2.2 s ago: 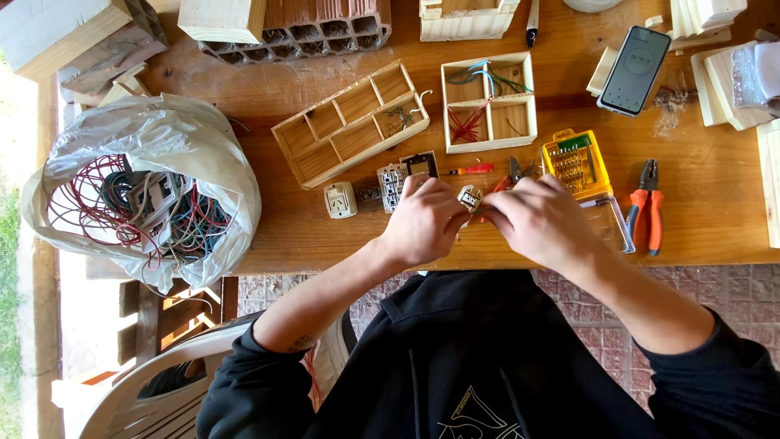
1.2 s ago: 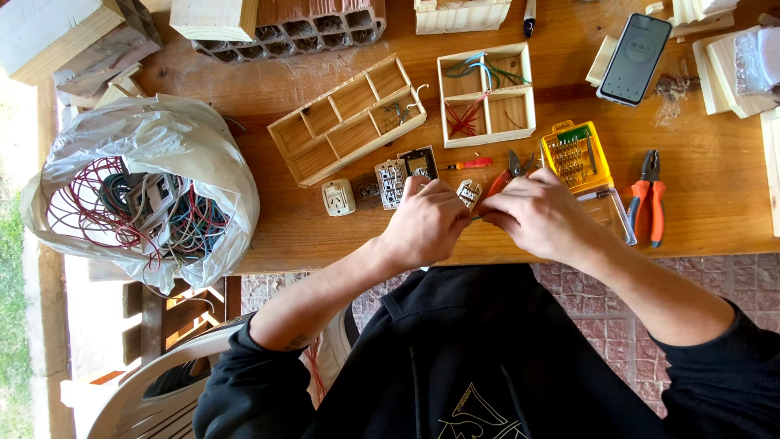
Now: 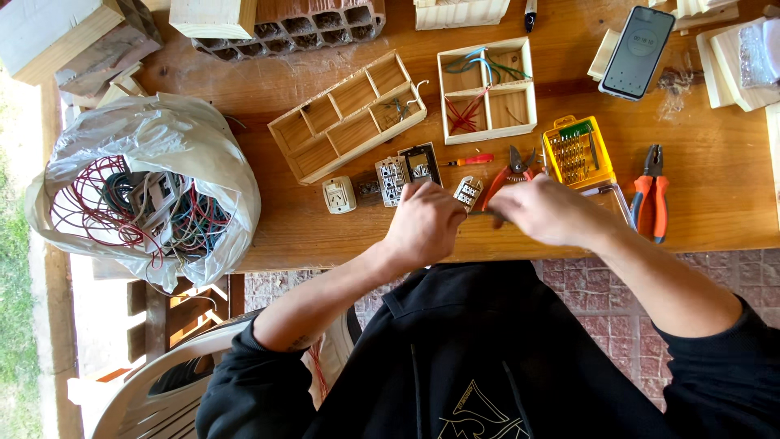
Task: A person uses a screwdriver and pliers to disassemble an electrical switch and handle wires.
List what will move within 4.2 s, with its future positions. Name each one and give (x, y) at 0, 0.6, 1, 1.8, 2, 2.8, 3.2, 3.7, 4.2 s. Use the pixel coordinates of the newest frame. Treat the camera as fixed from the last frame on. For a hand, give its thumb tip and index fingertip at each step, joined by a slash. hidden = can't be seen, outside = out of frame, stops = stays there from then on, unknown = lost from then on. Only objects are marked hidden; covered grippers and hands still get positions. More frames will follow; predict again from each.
short blue wire with stripped end: (477, 213) (472, 221) (478, 210) (485, 216) (498, 206) (475, 209) (479, 198) (484, 181) (482, 193)
left hand: (460, 214)/(457, 215) (477, 218)/(482, 227) (470, 217)/(469, 222) (461, 215)/(461, 214) (468, 213)/(463, 214) (464, 214)/(461, 218) (462, 208)/(457, 209) (461, 200)/(470, 209) (473, 203)/(479, 213)
right hand: (493, 213)/(497, 222) (493, 212)/(479, 208) (496, 203)/(487, 205) (492, 211)/(498, 226) (497, 213)/(497, 233) (493, 200)/(485, 202) (485, 201)/(485, 200) (489, 212)/(482, 206) (488, 183)/(490, 184)

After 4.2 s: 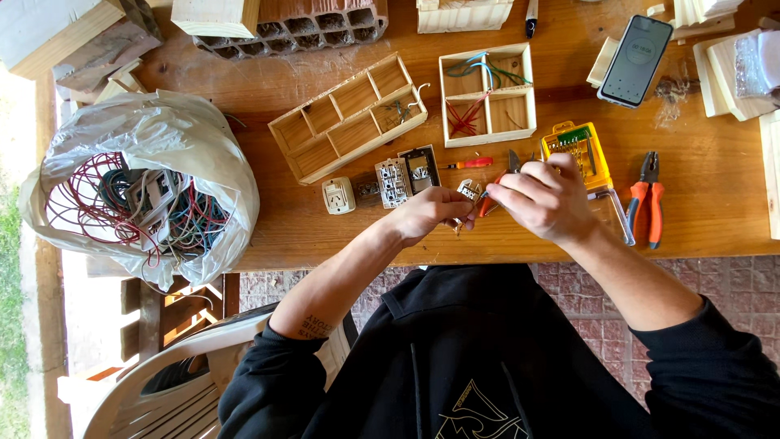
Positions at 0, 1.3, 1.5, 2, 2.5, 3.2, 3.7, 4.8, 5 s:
short blue wire with stripped end: (483, 198) (480, 200) (479, 199) (480, 200) (483, 202) (488, 203) (488, 216) stops
left hand: (473, 207)/(479, 217) (456, 210)/(450, 220) (455, 212)/(449, 221) (452, 211)/(442, 220) (452, 214)/(441, 222) (466, 216)/(473, 228) (461, 215)/(451, 217) (455, 223)/(461, 238) (457, 222)/(451, 226)
right hand: (488, 188)/(490, 188) (492, 193)/(491, 195) (493, 194)/(493, 193) (488, 201)/(494, 195) (489, 202)/(494, 195) (495, 200)/(498, 198) (496, 217)/(509, 218) (498, 213)/(497, 209) (491, 208)/(500, 204)

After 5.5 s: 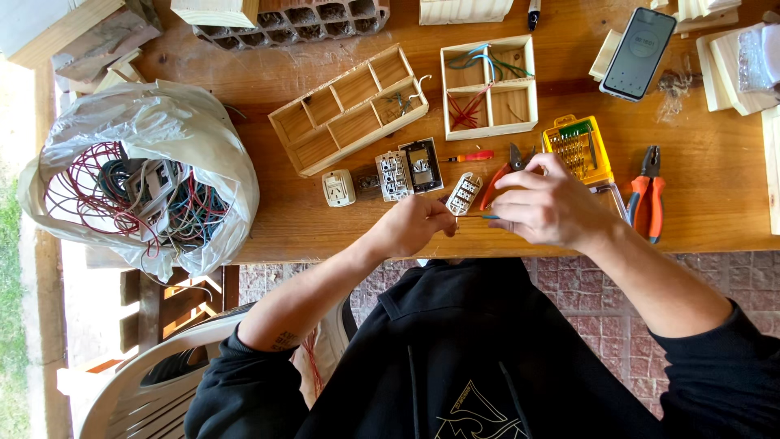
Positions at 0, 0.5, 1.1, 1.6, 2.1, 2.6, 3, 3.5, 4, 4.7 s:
beige electrical switch module: (464, 193) (464, 193) (464, 193) (464, 193) (464, 193) (464, 193) (464, 193) (467, 189) (465, 198) (475, 208)
short blue wire with stripped end: (487, 217) (488, 197) (487, 197) (491, 200) (495, 205) (495, 205) (492, 218) (535, 198) (524, 230) (506, 240)
left hand: (452, 217)/(460, 232) (452, 211)/(457, 224) (453, 208)/(460, 223) (453, 206)/(446, 211) (446, 188)/(449, 196) (460, 211)/(454, 209) (448, 216)/(449, 214) (470, 200)/(458, 189) (475, 202)/(454, 178) (472, 196)/(464, 196)
right hand: (494, 215)/(496, 208) (496, 202)/(496, 191) (497, 198)/(500, 191) (492, 201)/(508, 216) (500, 204)/(516, 221) (502, 204)/(522, 222) (496, 210)/(517, 239) (543, 200)/(534, 217) (529, 240)/(526, 244) (514, 245)/(513, 245)

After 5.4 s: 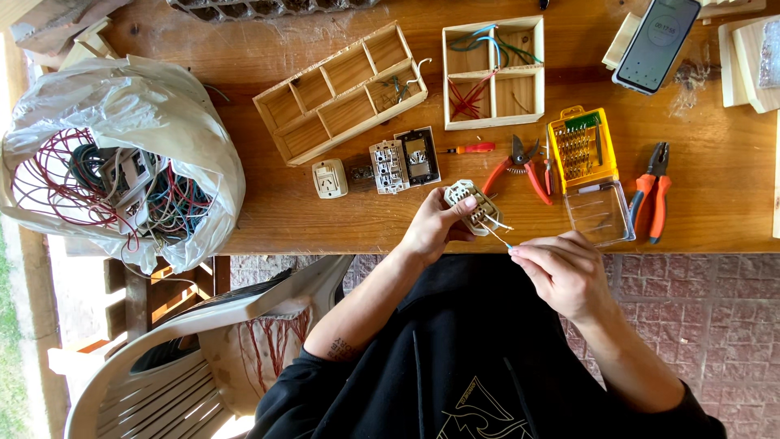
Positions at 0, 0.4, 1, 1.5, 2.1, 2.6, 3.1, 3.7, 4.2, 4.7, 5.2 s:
short blue wire with stripped end: (507, 245) (502, 243) (499, 240) (503, 235) (508, 231) (504, 238) (509, 234) (508, 234) (504, 233) stops
left hand: (474, 198)/(464, 194) (476, 197)/(463, 192) (473, 194)/(456, 185) (469, 194)/(444, 172) (477, 203)/(440, 168) (477, 205)/(444, 172) (455, 200)/(446, 172) stops
right hand: (515, 252)/(514, 251) (511, 251)/(511, 250) (506, 248)/(504, 247) (509, 241)/(508, 234) (514, 234)/(519, 236) (511, 240)/(513, 239) (517, 236)/(515, 236) (516, 236)/(516, 236) (508, 235)/(510, 235) (506, 230)/(506, 229) (510, 229)/(508, 231)

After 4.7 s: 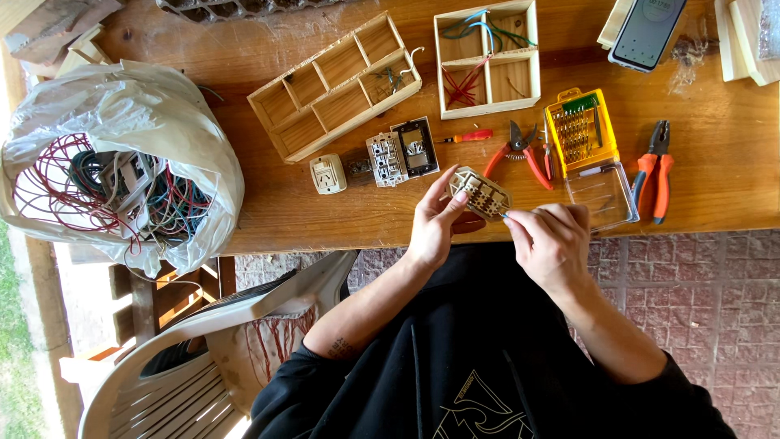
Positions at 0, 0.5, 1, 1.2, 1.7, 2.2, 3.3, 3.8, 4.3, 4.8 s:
beige electrical switch module: (479, 193) (476, 191) (471, 191) (471, 191) (471, 189) (473, 192) (470, 202) (465, 202) stops
short blue wire with stripped end: (503, 216) (502, 214) (494, 217) (492, 216) hidden hidden (484, 227) (483, 228) (476, 231) hidden
left hand: (462, 193)/(453, 164) (459, 192)/(449, 165) (453, 189)/(444, 164) (453, 186)/(442, 161) (457, 186)/(441, 163) (461, 190)/(447, 167) (443, 187)/(474, 170) (435, 174)/(463, 178) (434, 173)/(458, 179) (436, 172)/(456, 178)
right hand: (508, 215)/(507, 213) (511, 213)/(510, 216) (505, 218)/(501, 220) (502, 218)/(497, 219) (495, 214)/(501, 208) (492, 212)/(500, 212) (490, 226)/(491, 228) (486, 225)/(488, 227) (480, 232)/(482, 230) (478, 226)/(479, 227)

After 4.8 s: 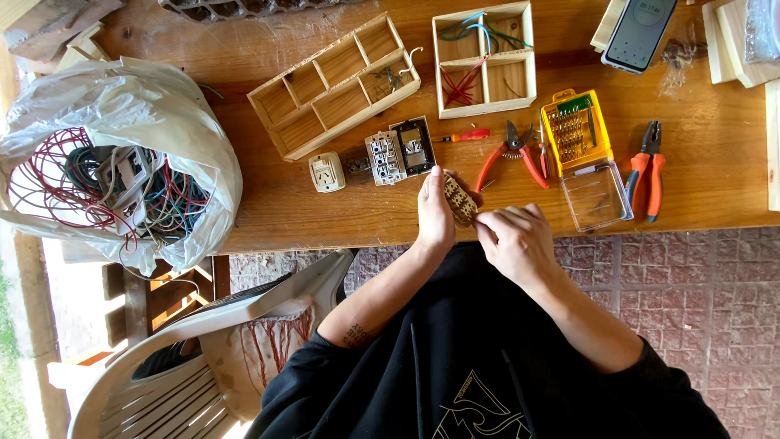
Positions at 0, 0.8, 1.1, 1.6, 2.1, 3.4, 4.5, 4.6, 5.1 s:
short blue wire with stripped end: hidden hidden hidden hidden (490, 219) (489, 245) hidden hidden hidden
left hand: (435, 168)/(454, 174) (432, 166)/(454, 170) (433, 169)/(457, 171) (433, 167)/(453, 169) (426, 162)/(451, 168) (462, 178)/(478, 182) (456, 180)/(474, 180) (454, 177)/(472, 178) (442, 173)/(462, 175)
right hand: (477, 221)/(478, 222) (477, 213)/(479, 217) (480, 213)/(482, 217) (477, 216)/(482, 213) (498, 219)/(480, 212) (476, 225)/(475, 236) (470, 228)/(472, 240) (470, 226)/(472, 239) (467, 222)/(467, 236)

